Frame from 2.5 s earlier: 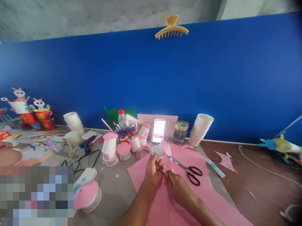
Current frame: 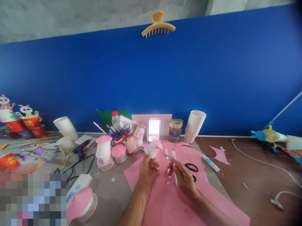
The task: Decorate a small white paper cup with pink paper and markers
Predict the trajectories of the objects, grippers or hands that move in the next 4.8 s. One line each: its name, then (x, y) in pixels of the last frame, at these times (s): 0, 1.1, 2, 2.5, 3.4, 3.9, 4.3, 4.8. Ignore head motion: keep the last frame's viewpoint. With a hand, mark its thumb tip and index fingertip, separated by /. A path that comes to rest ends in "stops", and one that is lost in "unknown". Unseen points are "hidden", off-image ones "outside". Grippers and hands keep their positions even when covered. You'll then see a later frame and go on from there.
small white paper cup with pink paper top: (153, 148) (159, 154) stops
white marker with pink tip: (175, 164) (179, 164) (171, 171) (171, 170) (179, 183) (175, 177) stops
small white marker cap: (158, 169) (163, 175) (163, 175) hidden hidden hidden hidden hidden
left hand: (152, 152)/(149, 157) (152, 153)/(157, 157) (159, 155)/(163, 157) (160, 155)/(162, 159) (156, 153)/(155, 165) (160, 156)/(159, 163) stops
right hand: (175, 166)/(169, 160) (174, 162)/(176, 154) (168, 171)/(167, 158) (168, 170)/(167, 158) (171, 177)/(166, 164) (169, 169)/(165, 159) stops

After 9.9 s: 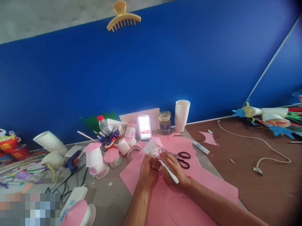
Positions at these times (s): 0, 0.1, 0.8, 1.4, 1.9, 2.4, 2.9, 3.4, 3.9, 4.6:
small white paper cup with pink paper top: (153, 148) (153, 148) (153, 148) (152, 148) (153, 148) (153, 147) (152, 148) (154, 148) (160, 150) (153, 147)
white marker with pink tip: (170, 172) (170, 172) (170, 171) (170, 173) (170, 173) (170, 172) (171, 172) (175, 157) (172, 156) (173, 160)
small white marker cap: hidden hidden hidden hidden hidden hidden hidden (156, 169) (160, 177) (156, 168)
left hand: (152, 152)/(152, 160) (153, 152)/(152, 160) (152, 152)/(152, 159) (151, 151)/(151, 160) (150, 151)/(151, 162) (150, 151)/(151, 162) (148, 149)/(148, 162) (147, 151)/(148, 158) (152, 152)/(160, 154) (148, 151)/(147, 158)
right hand: (162, 166)/(157, 159) (162, 166)/(157, 159) (163, 166)/(157, 158) (163, 166)/(157, 159) (162, 167)/(157, 159) (162, 166)/(157, 159) (164, 165)/(158, 158) (168, 154)/(168, 145) (164, 157)/(167, 143) (167, 158)/(165, 148)

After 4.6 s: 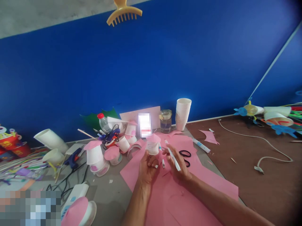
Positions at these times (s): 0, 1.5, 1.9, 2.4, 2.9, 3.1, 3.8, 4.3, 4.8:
small white paper cup with pink paper top: (153, 145) (154, 145) (154, 145) (154, 145) (153, 145) (154, 145) (153, 145) (156, 145) (161, 147)
white marker with pink tip: (174, 158) (172, 167) (171, 169) (172, 168) (171, 169) (171, 170) (171, 168) (175, 157) (172, 155)
small white marker cap: (156, 166) (157, 166) (157, 167) (156, 166) (156, 166) (157, 167) (156, 166) (156, 168) (163, 174)
left hand: (148, 149)/(148, 156) (148, 148)/(148, 156) (148, 148)/(148, 157) (148, 148)/(147, 158) (147, 148)/(147, 156) (148, 149)/(147, 157) (148, 148)/(147, 157) (149, 151)/(148, 156) (155, 151)/(158, 154)
right hand: (168, 156)/(166, 146) (165, 160)/(159, 153) (164, 163)/(157, 156) (164, 162)/(158, 155) (164, 163)/(158, 155) (163, 164)/(157, 157) (163, 162)/(158, 156) (169, 153)/(168, 143) (163, 155)/(165, 145)

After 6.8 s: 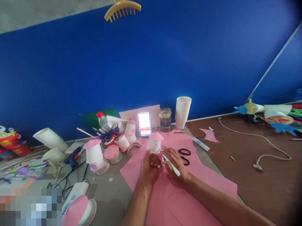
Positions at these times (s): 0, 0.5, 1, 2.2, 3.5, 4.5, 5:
small white paper cup with pink paper top: (155, 143) (155, 143) (155, 142) (154, 143) (162, 143) (154, 142) (153, 143)
white marker with pink tip: (172, 165) (170, 168) (171, 166) (172, 167) (173, 152) (172, 154) (172, 168)
left hand: (150, 147)/(149, 157) (150, 147)/(150, 158) (150, 147)/(149, 157) (150, 148)/(148, 157) (163, 155)/(165, 154) (152, 148)/(153, 154) (148, 147)/(148, 156)
right hand: (165, 161)/(160, 153) (163, 163)/(158, 155) (164, 161)/(158, 154) (164, 161)/(158, 155) (166, 151)/(166, 146) (167, 154)/(166, 145) (166, 165)/(160, 155)

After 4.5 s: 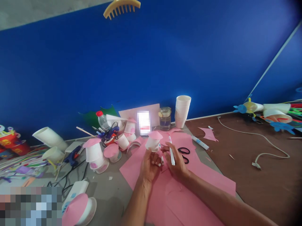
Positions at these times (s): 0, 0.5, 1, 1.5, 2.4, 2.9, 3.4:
small white paper cup with pink paper top: (154, 141) (153, 142) (154, 142) (161, 144) (156, 143) (161, 142) (156, 142)
white marker with pink tip: (172, 153) (172, 167) (170, 154) (172, 151) stops
small white marker cap: (160, 164) (157, 164) (155, 164) (161, 169) (158, 167) (164, 169) (162, 166)
left hand: (151, 146)/(153, 153) (148, 146)/(148, 155) (148, 148)/(148, 151) (153, 148)/(156, 151) (150, 147)/(152, 151) (156, 150)/(159, 153) (153, 148)/(155, 152)
right hand: (166, 153)/(165, 144) (166, 163)/(159, 153) (165, 153)/(164, 144) (163, 153)/(165, 142) (164, 153)/(167, 141) (164, 151)/(165, 145) (168, 150)/(168, 142)

